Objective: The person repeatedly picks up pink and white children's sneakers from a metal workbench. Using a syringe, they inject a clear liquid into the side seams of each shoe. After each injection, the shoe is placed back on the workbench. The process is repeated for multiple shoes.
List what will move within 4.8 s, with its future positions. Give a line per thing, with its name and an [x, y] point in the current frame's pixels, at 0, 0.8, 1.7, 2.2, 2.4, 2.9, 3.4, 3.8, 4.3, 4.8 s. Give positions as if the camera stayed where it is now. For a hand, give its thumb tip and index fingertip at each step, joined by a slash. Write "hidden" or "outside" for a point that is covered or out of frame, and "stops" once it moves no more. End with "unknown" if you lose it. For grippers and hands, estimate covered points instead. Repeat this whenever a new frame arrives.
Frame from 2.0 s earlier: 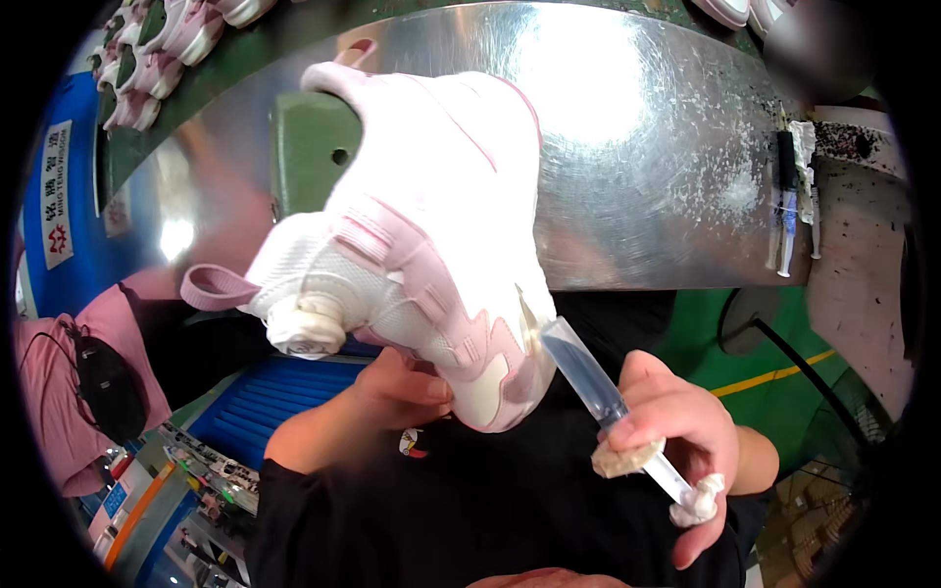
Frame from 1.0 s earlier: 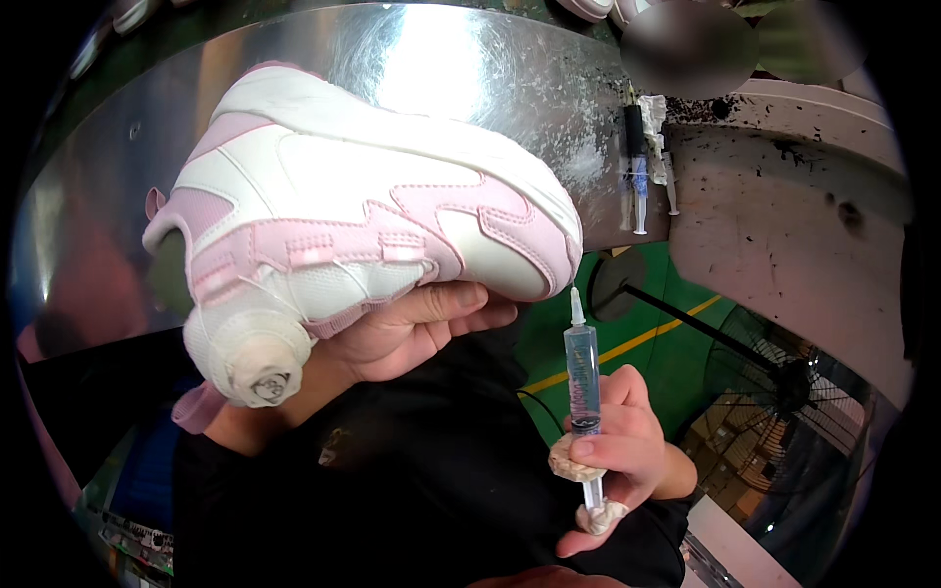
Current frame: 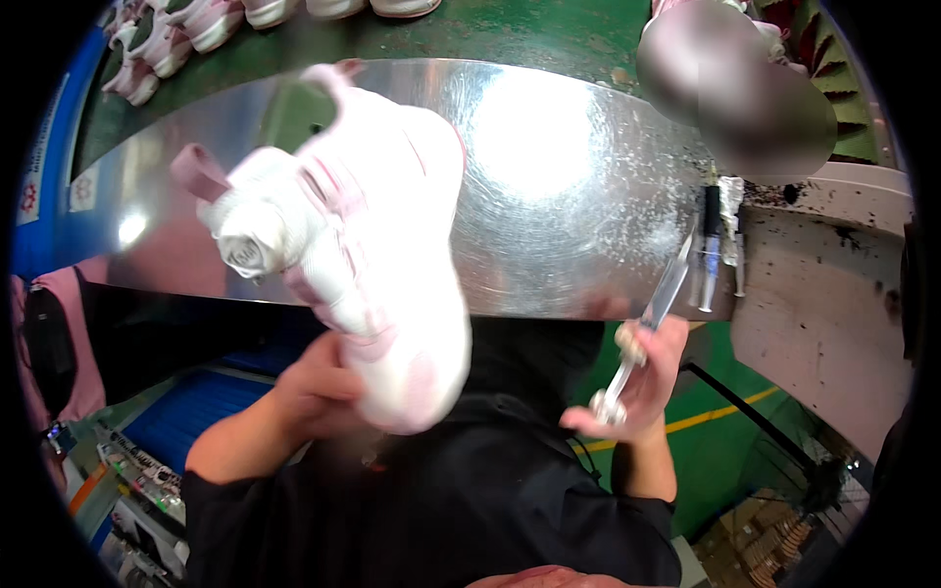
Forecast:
clear syringe with padded plunger: [650, 323] [652, 297] [654, 338] [671, 341] [675, 306] [641, 266] [629, 251] [609, 227] [613, 276] [587, 326]
pink and white sneaker: [368, 243] [637, 12] stops
pink and white sneaker: hidden outside [352, 105] [407, 160] [409, 174] [418, 229] [413, 232] [401, 225] [397, 199] [391, 196]
left hand: [361, 390]/[405, 311] [557, 32]/[525, 40] [297, 213]/[229, 113] [401, 53]/[382, 49] [392, 75]/[414, 23] [369, 221]/[418, 70] [363, 230]/[414, 69] [346, 197]/[403, 63] [346, 151]/[376, 44] [312, 99]/[377, 60]
right hand: [559, 415]/[642, 332] [600, 388]/[645, 305] [610, 419]/[648, 342] [636, 474]/[674, 337] [716, 511]/[694, 308] [853, 494]/[732, 299] [867, 465]/[719, 286] [835, 487]/[709, 228] [760, 463]/[677, 293] [726, 464]/[621, 351]

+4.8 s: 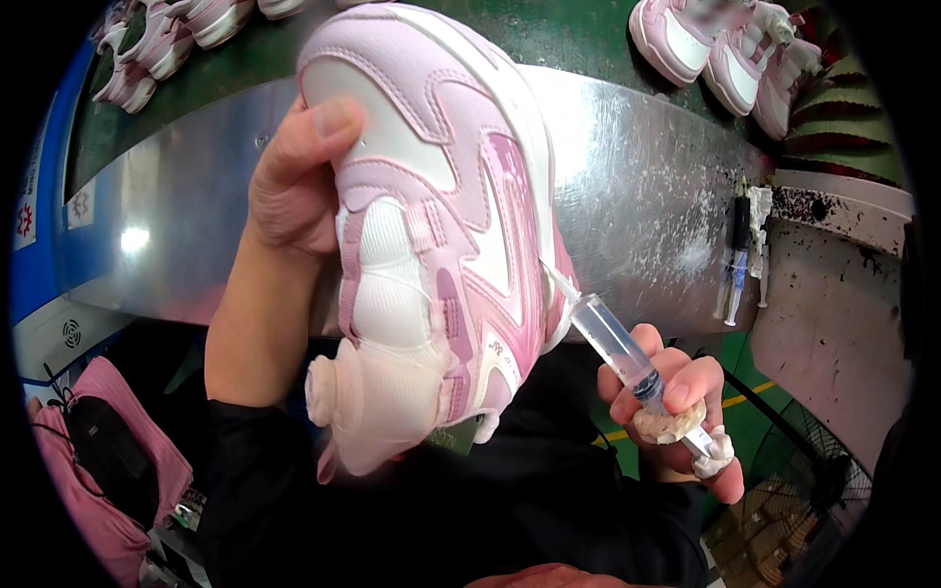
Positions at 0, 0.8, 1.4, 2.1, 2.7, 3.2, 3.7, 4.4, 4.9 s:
clear syringe with padded plunger: [632, 367] [615, 405] [619, 393] [597, 403] [546, 365] [546, 393] [596, 485] [647, 503] [654, 482]
pink and white sneaker: [429, 235] [443, 244] [443, 244] [438, 253] [363, 288] [396, 295] [424, 302] [485, 302] [514, 278]
left hand: [326, 119]/[401, 65] [314, 81]/[387, 64] [326, 69]/[396, 58] [315, 88]/[401, 93] [320, 336]/[283, 266] [379, 431]/[395, 350] [452, 429]/[495, 378] [561, 395]/[598, 367] [600, 374]/[640, 350]
right hand: [747, 497]/[668, 401] [718, 513]/[646, 431] [725, 485]/[651, 417] [681, 505]/[621, 429] [594, 501]/[561, 391] [593, 537]/[558, 420] outside/[602, 519] outside/[632, 535] outside/[623, 521]

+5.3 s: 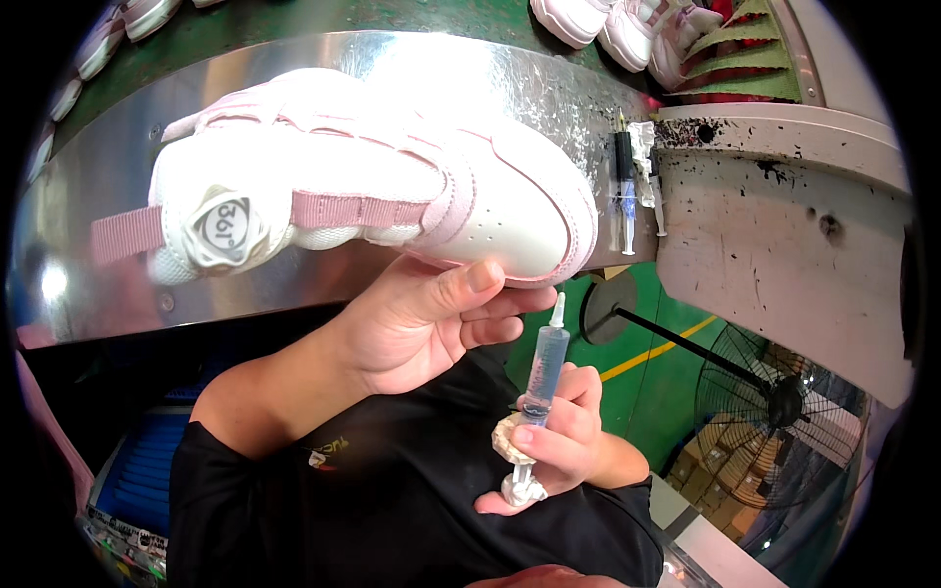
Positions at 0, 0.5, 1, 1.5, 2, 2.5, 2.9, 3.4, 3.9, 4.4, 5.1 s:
clear syringe with padded plunger: [538, 394] [596, 339] [555, 198] [558, 195] [560, 220] [590, 260] [585, 280] [577, 229] [542, 193] [530, 184] [501, 254]
pink and white sneaker: [375, 184] [338, 208] outside outside stops
pink and white sneaker: hidden outside outside outside outside [262, 137] [320, 152] [335, 215] [343, 230] [320, 215] [300, 190]
left hand: [484, 265]/[531, 242] [414, 328]/[457, 283] [337, 43]/[341, 35] [395, 2]/outside outside [178, 186]/[155, 91] [342, 21]/[340, 10] [245, 188]/[297, 28] [255, 226]/[302, 40] [247, 178]/[274, 14] [219, 101]/[271, 36]
right hand: [480, 502]/[511, 431] [512, 451]/[592, 362] [486, 293]/[545, 202] [484, 293]/[551, 202] [505, 333]/[552, 225] [559, 369]/[592, 260] [573, 398]/[588, 276] [809, 419]/[693, 263] [844, 384]/[667, 212] [806, 382]/[637, 186] [699, 388]/[558, 271]

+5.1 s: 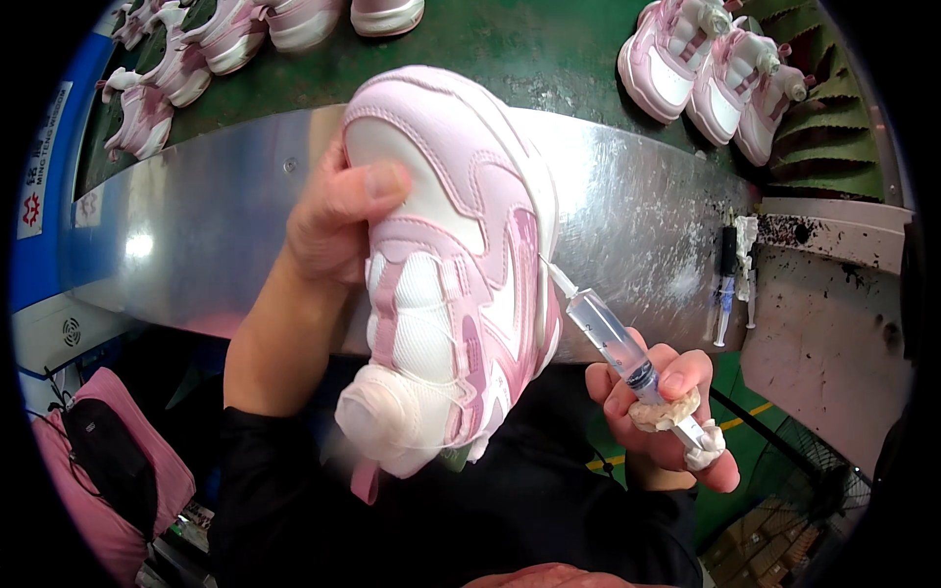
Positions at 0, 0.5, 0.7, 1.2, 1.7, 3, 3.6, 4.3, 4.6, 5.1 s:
clear syringe with padded plunger: [626, 360] [606, 408] [601, 409] [596, 427] [599, 422] [552, 392] [530, 392] [574, 479] [610, 501] [639, 502]
pink and white sneaker: [453, 265] [446, 272] [446, 277] [438, 287] [443, 283] [454, 307] [382, 329] [408, 326] [436, 331] [459, 339]
left hand: [391, 178]/[434, 109] [363, 130]/[408, 118] [364, 125]/[427, 107] [353, 102]/[424, 87] [357, 106]/[428, 94] [385, 328]/[391, 241] [354, 431]/[366, 373] [436, 443]/[477, 393] [484, 440]/[527, 396] [550, 410]/[584, 371]
right hand: [747, 485]/[669, 389] [710, 508]/[635, 428] [699, 519]/[630, 433] [688, 526]/[623, 452] [692, 514]/[627, 444] [605, 510]/[568, 414] [574, 526]/[542, 421] outside/[581, 510] outside/[608, 536] outside/[627, 537]

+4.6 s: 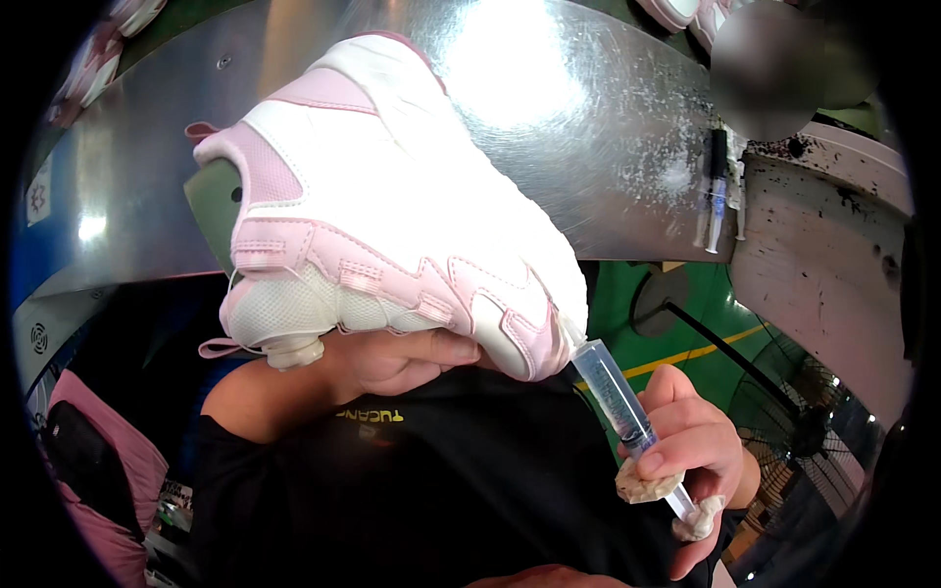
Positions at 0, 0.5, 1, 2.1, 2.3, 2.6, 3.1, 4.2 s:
clear syringe with padded plunger: [629, 420] [661, 420] [656, 413] [666, 188] [661, 181] [654, 180] [663, 177] [688, 267]
pink and white sneaker: [394, 220] [424, 221] [448, 189] [334, 158] outside outside outside outside
pink and white sneaker: hidden hidden hidden outside outside outside outside [425, 63]
left hand: [464, 356]/[510, 298] [543, 310]/[580, 259] [558, 289]/[593, 251] [275, 320]/[296, 227] [382, 24]/[395, 5] outside unknown
right hand: [671, 558]/[635, 465] [654, 578]/[655, 466] [600, 552]/[632, 460] [589, 273]/[663, 189] [593, 259]/[659, 178] [584, 265]/[649, 181] [589, 266]/[660, 182] [678, 406]/[691, 260]

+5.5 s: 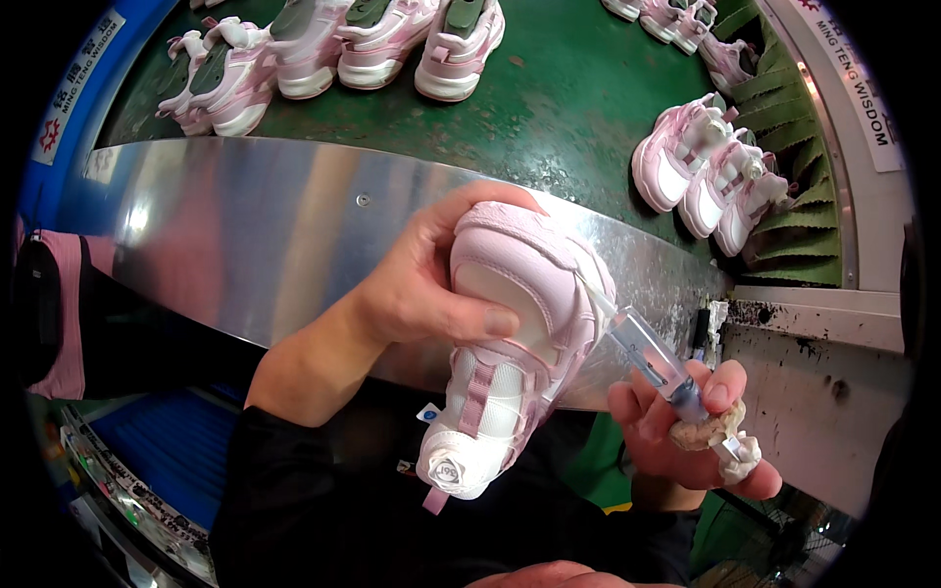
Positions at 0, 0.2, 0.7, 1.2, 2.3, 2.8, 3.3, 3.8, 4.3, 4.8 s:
clear syringe with padded plunger: [669, 379] [660, 377] [636, 386] [607, 400] [590, 440] [590, 437] [576, 442] [564, 416] [542, 413] [544, 439]
pink and white sneaker: [515, 341] [513, 339] [507, 315] [508, 300] [488, 309] [489, 308] [482, 308] [474, 311] [392, 345] [425, 353]
left hand: [506, 339]/[535, 205] [495, 330]/[523, 198] [472, 276]/[501, 170] [435, 222]/[493, 176] [431, 164]/[477, 165] [428, 159]/[480, 161] [434, 164]/[487, 181] [404, 340]/[426, 263] [351, 416]/[337, 363] [415, 464]/[430, 407]
right hand: [777, 491]/[721, 396] [776, 489]/[708, 401] [738, 492]/[678, 408] [702, 502]/[638, 423] [668, 523]/[612, 457] [675, 507]/[617, 451] [635, 529]/[591, 463] [604, 514]/[575, 433] [567, 522]/[552, 430] [580, 555]/[551, 461]

